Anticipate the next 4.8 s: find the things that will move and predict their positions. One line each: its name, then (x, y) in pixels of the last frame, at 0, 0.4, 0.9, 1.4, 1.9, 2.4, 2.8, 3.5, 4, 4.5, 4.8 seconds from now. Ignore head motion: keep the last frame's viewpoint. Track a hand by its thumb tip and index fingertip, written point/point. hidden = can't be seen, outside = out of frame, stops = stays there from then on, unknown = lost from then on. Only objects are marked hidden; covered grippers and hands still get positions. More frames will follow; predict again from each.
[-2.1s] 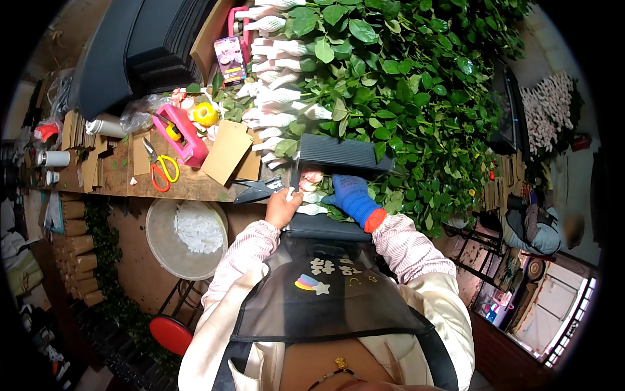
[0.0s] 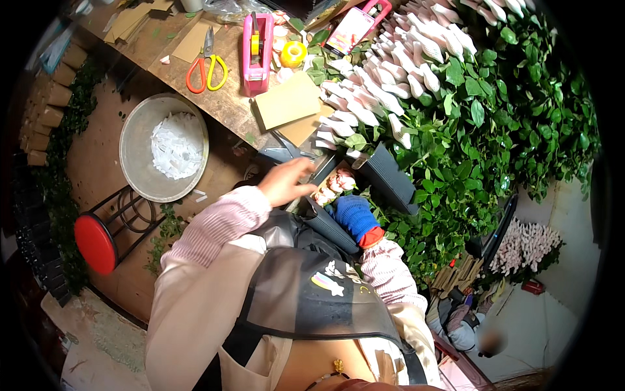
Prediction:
pink rose with leafy stem: hidden hidden hidden hidden hidden hidden (508, 139) (509, 127) (514, 125) (407, 223) (381, 233)
pink rose with leafy stem: (327, 205) (327, 205) (344, 211) (327, 207) (326, 205) stops
white net sleeve: hidden hidden hidden hidden hidden hidden hidden (469, 33) (446, 47) (330, 171) (328, 185)
left hand: (314, 190)/(310, 171) (320, 199)/(325, 171) (334, 211)/(340, 194) (328, 198)/(332, 192) (323, 197)/(326, 185) (317, 194)/(322, 186) (316, 190)/(328, 186) (242, 198)/(244, 181) (302, 175)/(309, 160) (318, 171)/(325, 154) (317, 176)/(322, 172)
right hand: (326, 208)/(340, 210) (333, 204)/(340, 196) (339, 211)/(341, 202) (337, 204)/(340, 197) (348, 212)/(352, 201) (482, 147)/(489, 140) (502, 139)/(508, 137) (523, 155)/(532, 150) (535, 195)/(546, 188) (425, 247)/(429, 238) (400, 256)/(403, 249)

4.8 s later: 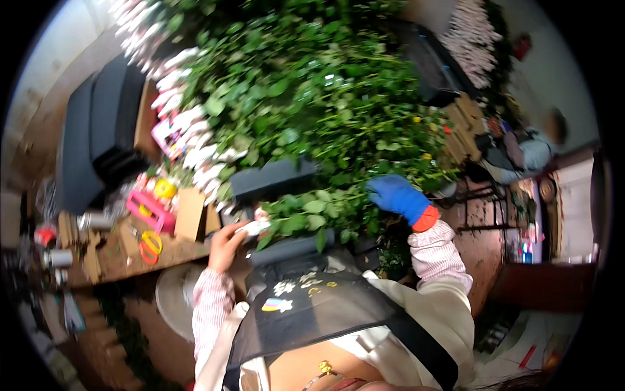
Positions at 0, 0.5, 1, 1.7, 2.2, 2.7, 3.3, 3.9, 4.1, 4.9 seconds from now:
pink rose with leafy stem: (330, 204) (286, 222) (283, 224) (283, 225) (278, 226) (277, 227) (277, 225) hidden hidden hidden
white net sleeve: (254, 228) (273, 228) (266, 229) hidden hidden hidden hidden hidden hidden hidden
left hand: (244, 231)/(247, 224) (268, 229)/(263, 230) (251, 228)/(248, 233) (246, 245)/(246, 240) (279, 242)/(256, 212) (277, 243)/(259, 213) (277, 233)/(258, 213) (275, 222)/(262, 217) (276, 222)/(264, 218) (270, 213)/(251, 206)
right hand: (370, 196)/(369, 188) (290, 228)/(292, 217) (290, 226)/(295, 218) (290, 236)/(297, 228) (290, 236)/(293, 228) (285, 231)/(285, 224) (283, 221)/(286, 214) (284, 217)/(283, 207) (281, 211)/(288, 203) (280, 216)/(278, 208)

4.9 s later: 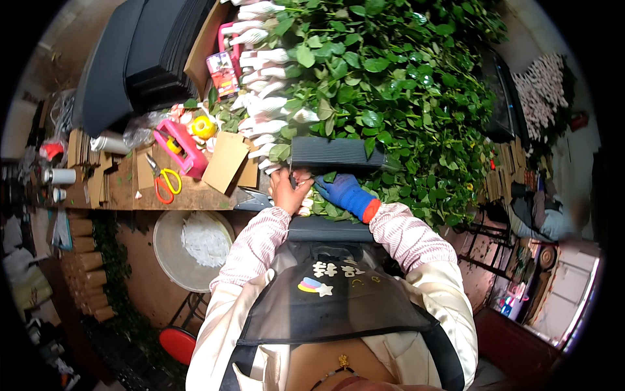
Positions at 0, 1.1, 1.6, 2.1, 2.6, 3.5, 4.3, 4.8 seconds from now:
black corrugated sheet: hidden hidden hidden hidden hidden (174, 21) (173, 19) (260, 56)
left hand: (310, 183)/(292, 169) (310, 183)/(297, 181) (312, 181)/(299, 176) (266, 192)/(265, 188) (262, 181)/(260, 175) (235, 76)/(218, 71) (167, 68)/(160, 56) (287, 195)/(292, 186)
right hand: (319, 190)/(318, 180) (302, 174)/(307, 159) (320, 180)/(322, 175) (326, 198)/(331, 188) (319, 201)/(323, 188) (320, 231)/(316, 216) (322, 228)/(316, 213) (334, 190)/(324, 165)

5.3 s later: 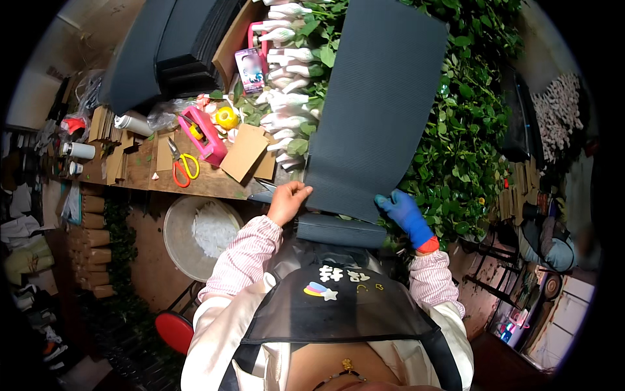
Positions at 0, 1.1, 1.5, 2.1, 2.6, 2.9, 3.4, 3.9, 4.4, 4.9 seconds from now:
black corrugated sheet: (376, 108) (361, 132) (366, 129) (364, 134) (362, 138) (357, 141) (352, 135) (354, 136) stops
brown cardboard piece: (265, 165) (265, 165) (265, 165) (243, 175) (330, 192) (323, 191) (326, 199) (323, 196) (324, 193) (322, 186)
leafy rose with white net sleeve: hidden hidden hidden hidden hidden hidden hidden hidden (452, 157) (456, 199)
left hand: (309, 189)/(305, 194) (334, 208)/(339, 182) (339, 202)/(344, 178) (340, 197)/(343, 173) (331, 199)/(339, 185) (315, 203)/(321, 183) (327, 209)/(337, 177) (323, 209)/(333, 177) (322, 199)/(333, 178) (317, 206)/(321, 187)
right hand: (380, 200)/(383, 196) (331, 179)/(333, 161) (278, 175)/(268, 153) (261, 174)/(254, 168) (343, 192)/(342, 194) (334, 190)/(339, 197) (336, 191)/(343, 189) (400, 173)/(400, 160) (469, 178)/(470, 171) (477, 223)/(478, 215)

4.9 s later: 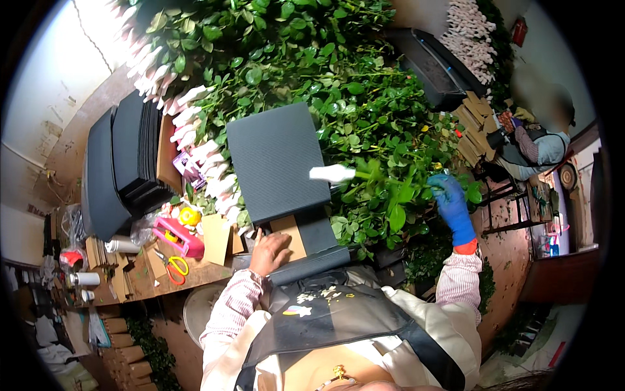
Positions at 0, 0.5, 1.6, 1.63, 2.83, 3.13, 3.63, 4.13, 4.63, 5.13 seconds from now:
leafy rose with white net sleeve: (400, 183) (351, 226) hidden hidden hidden hidden hidden hidden hidden hidden
leafy rose with white net sleeve: hidden hidden hidden hidden (393, 101) (371, 194) (357, 226) hidden hidden hidden
leafy rose with white net sleeve: hidden hidden hidden hidden hidden hidden hidden (316, 115) (314, 35) (340, 221)
left hand: (291, 255)/(286, 238) (292, 261)/(291, 252) (292, 263)/(282, 246) (292, 262)/(281, 242) (295, 253)/(294, 245) (293, 251)/(291, 243) (296, 250)/(288, 238) (294, 250)/(285, 242) (293, 251)/(284, 244) (290, 243)/(285, 236)
right hand: (433, 190)/(429, 183) (369, 211)/(366, 204) (409, 191)/(407, 187) (404, 199)/(403, 194) (432, 135)/(431, 120) (426, 183)/(418, 168) (402, 210)/(395, 201) (326, 129)/(323, 116) (339, 75)/(339, 65) (375, 203)/(361, 199)

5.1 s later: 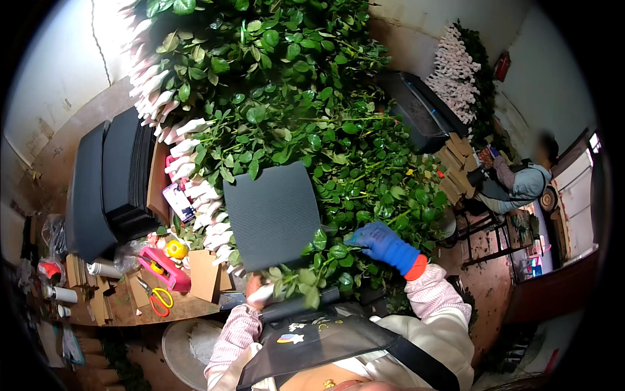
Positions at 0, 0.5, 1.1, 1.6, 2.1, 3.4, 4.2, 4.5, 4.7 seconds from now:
leafy rose with white net sleeve: hidden hidden (337, 107) (340, 133) (338, 252) (295, 270) stops
left hand: (276, 283)/(271, 275) (274, 283)/(268, 273) (277, 280)/(270, 274) (275, 277)/(267, 274) (277, 281)/(275, 269) (248, 272)/(247, 275) (232, 276)/(237, 280) (265, 275)/(263, 280) (254, 276)/(260, 282)
right hand: (362, 245)/(349, 242) (328, 185)/(322, 177) (374, 124)/(371, 114) (409, 147)/(403, 129) (367, 241)/(359, 230) (299, 269)/(295, 250) (292, 269)/(292, 252) (290, 274)/(298, 261) (291, 272)/(299, 262)

